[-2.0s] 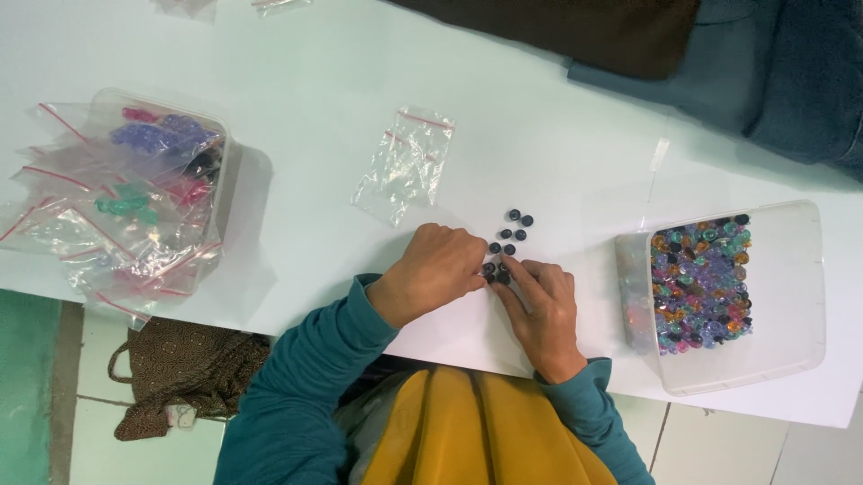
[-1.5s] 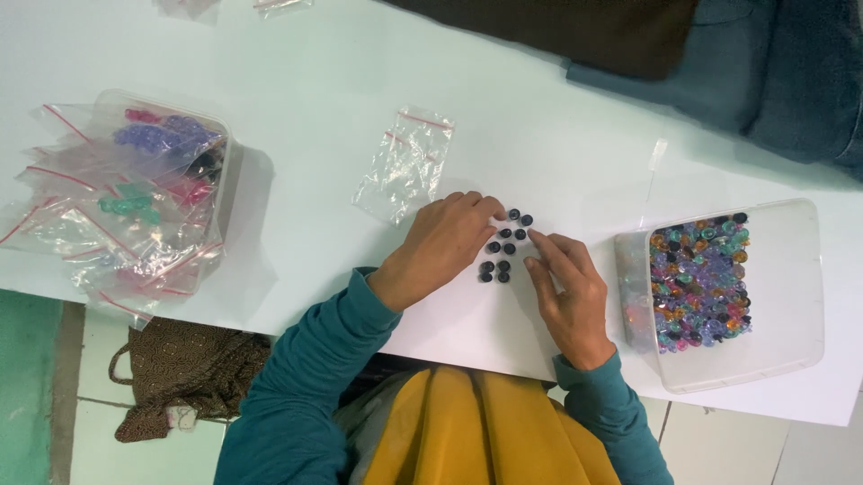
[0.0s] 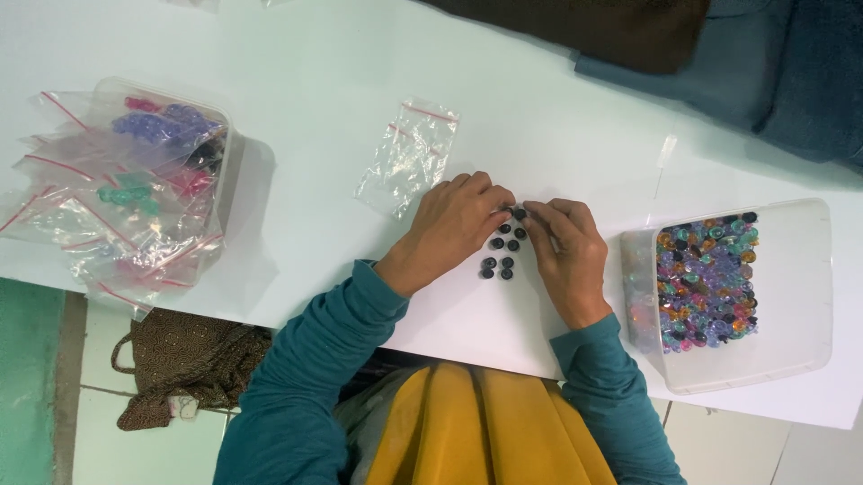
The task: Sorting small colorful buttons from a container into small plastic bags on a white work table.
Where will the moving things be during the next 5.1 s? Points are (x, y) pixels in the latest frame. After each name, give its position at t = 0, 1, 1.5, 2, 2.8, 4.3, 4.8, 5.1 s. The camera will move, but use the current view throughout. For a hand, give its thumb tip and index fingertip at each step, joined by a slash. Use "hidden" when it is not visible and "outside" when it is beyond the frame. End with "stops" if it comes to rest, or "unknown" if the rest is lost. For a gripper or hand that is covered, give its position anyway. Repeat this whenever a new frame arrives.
left hand: (505, 214)/(507, 202) (510, 237)/(508, 191) (498, 260)/(511, 195) (507, 237)/(514, 185) (510, 164)/(507, 134) (724, 286)/(729, 270) (478, 319)/(473, 307) (487, 311)/(481, 298)
right hand: (533, 218)/(533, 205) (521, 238)/(534, 210) (512, 254)/(529, 212) (519, 260)/(536, 220) (568, 353)/(573, 329) (713, 283)/(718, 269) (518, 330)/(517, 321) (512, 320)/(515, 308)

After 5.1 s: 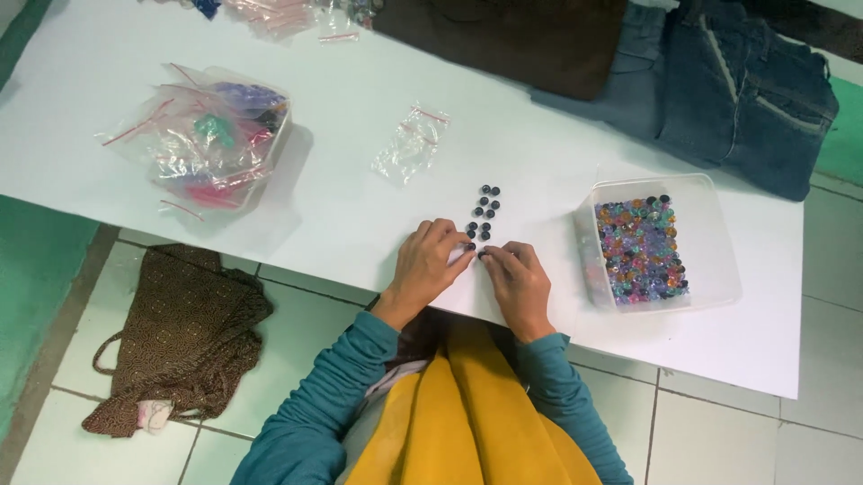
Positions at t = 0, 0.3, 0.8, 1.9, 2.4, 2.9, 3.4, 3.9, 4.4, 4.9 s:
small clear zip bag: (405, 151) (405, 151) (409, 163) (433, 218) (450, 211) (476, 204) (479, 209) (473, 238) stops
left hand: (470, 255)/(466, 243) (412, 198)/(410, 188) (394, 183)/(390, 183) (438, 228)/(429, 198) (445, 226)/(444, 220) (470, 217)/(463, 212) (472, 221)/(463, 220) (466, 240)/(452, 248) (474, 266)/(465, 251) (469, 255)/(459, 250)
right hand: (490, 258)/(492, 251) (510, 240)/(510, 226) (430, 189)/(426, 175) (455, 220)/(449, 211) (484, 225)/(487, 202) (475, 221)/(485, 205) (492, 210)/(495, 199) (482, 241)/(482, 240) (478, 253)/(488, 257) (490, 235)/(494, 242)

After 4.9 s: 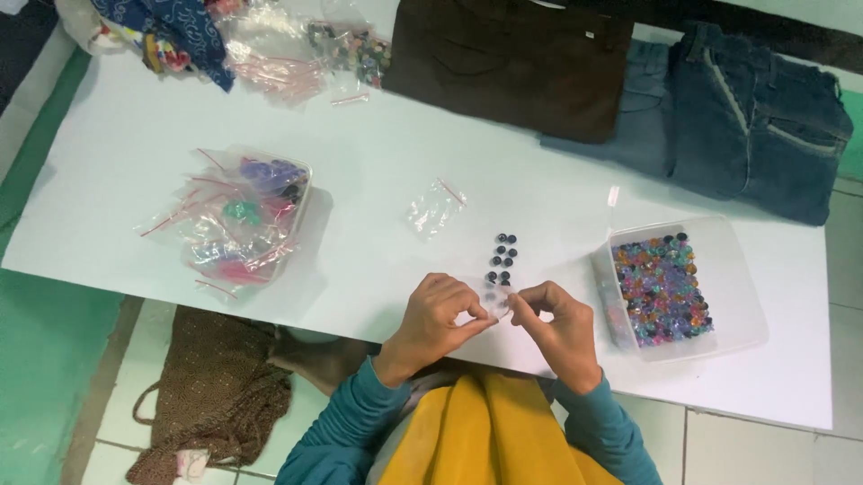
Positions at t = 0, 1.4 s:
small clear zip bag: (494, 302) (469, 283)
left hand: (491, 320)/(481, 318) (483, 302)/(476, 263)
right hand: (510, 301)/(515, 306) (511, 275)/(498, 261)

